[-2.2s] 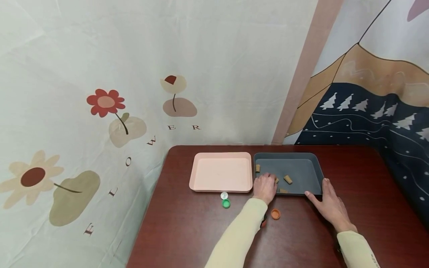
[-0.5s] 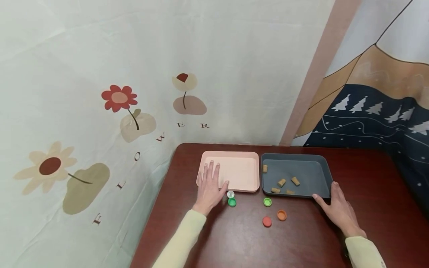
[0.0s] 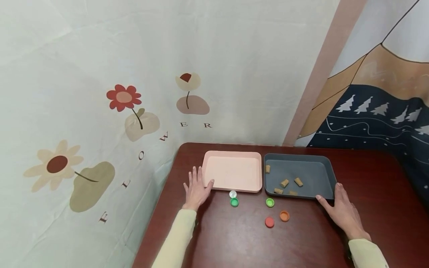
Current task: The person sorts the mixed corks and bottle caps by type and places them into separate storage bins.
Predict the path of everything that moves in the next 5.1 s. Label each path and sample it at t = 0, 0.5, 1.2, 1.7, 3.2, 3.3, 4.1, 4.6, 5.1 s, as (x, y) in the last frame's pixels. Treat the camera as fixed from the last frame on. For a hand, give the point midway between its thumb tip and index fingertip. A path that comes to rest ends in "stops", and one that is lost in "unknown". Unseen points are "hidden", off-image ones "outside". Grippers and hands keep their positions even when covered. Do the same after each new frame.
orange bottle cap: (285, 216) (285, 216) (285, 216) (285, 216) (285, 216) (285, 216) (278, 201) (263, 188) (251, 179)
right hand: (324, 190) (325, 190) (322, 190) (301, 200) (278, 217) (279, 219) (271, 203) (257, 189) (244, 181)

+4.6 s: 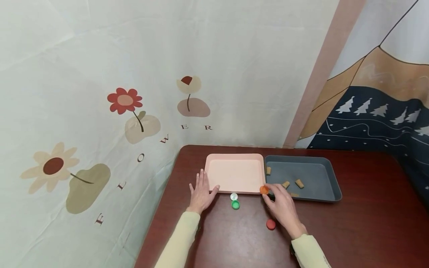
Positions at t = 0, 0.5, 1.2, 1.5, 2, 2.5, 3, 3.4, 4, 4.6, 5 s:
orange bottle cap: (264, 190) (252, 181) stops
red bottle cap: (271, 224) (271, 224) (271, 224) (271, 224) (271, 224) (271, 224) (271, 224) (271, 224) (270, 226) (268, 221) (268, 211)
right hand: (259, 191) (245, 183) (243, 182) (242, 179) (253, 180) (262, 191) (263, 208) (259, 223) (262, 229) (260, 224) (260, 213)

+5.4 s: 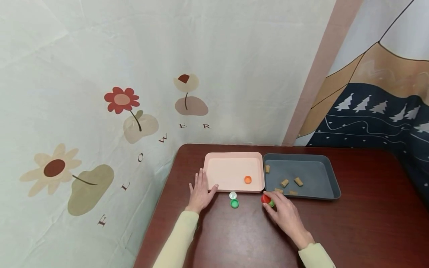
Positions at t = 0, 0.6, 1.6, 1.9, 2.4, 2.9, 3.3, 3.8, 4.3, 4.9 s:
red bottle cap: (266, 199) (259, 180) (249, 172) stops
right hand: (258, 200) (251, 181) (242, 170) (244, 173) (245, 174) (253, 170) (261, 177) (263, 187) (259, 199) (259, 206)

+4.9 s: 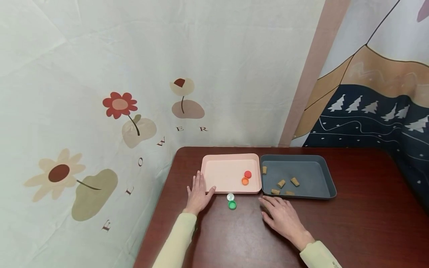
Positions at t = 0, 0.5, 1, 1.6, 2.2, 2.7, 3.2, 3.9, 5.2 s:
lime green bottle cap: hidden hidden hidden (265, 209) (265, 209) (262, 204) (257, 192) (242, 181) (234, 180)
right hand: (255, 207) (257, 209) (261, 211) (262, 213) (259, 211) (254, 205) (249, 193) (234, 182) (228, 181)

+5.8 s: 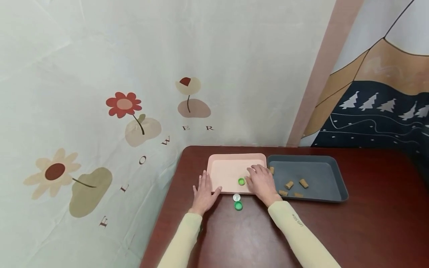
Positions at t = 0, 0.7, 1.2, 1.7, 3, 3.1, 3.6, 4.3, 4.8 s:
left hand: (208, 181) (208, 180) (207, 179) (214, 184) (240, 210) (239, 210) (238, 209) (236, 210) (235, 206)
right hand: (241, 174) (259, 187) stops

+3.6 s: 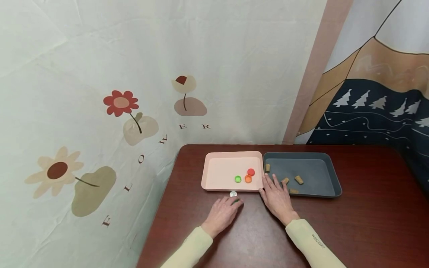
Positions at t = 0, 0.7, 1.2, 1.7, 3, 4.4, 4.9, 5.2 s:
dark green bottle cap: hidden (239, 207) (236, 202) (232, 193) (225, 173) stops
left hand: (235, 206) (233, 207) (232, 203) (227, 193) (221, 172) (223, 176) (227, 187) (227, 191)

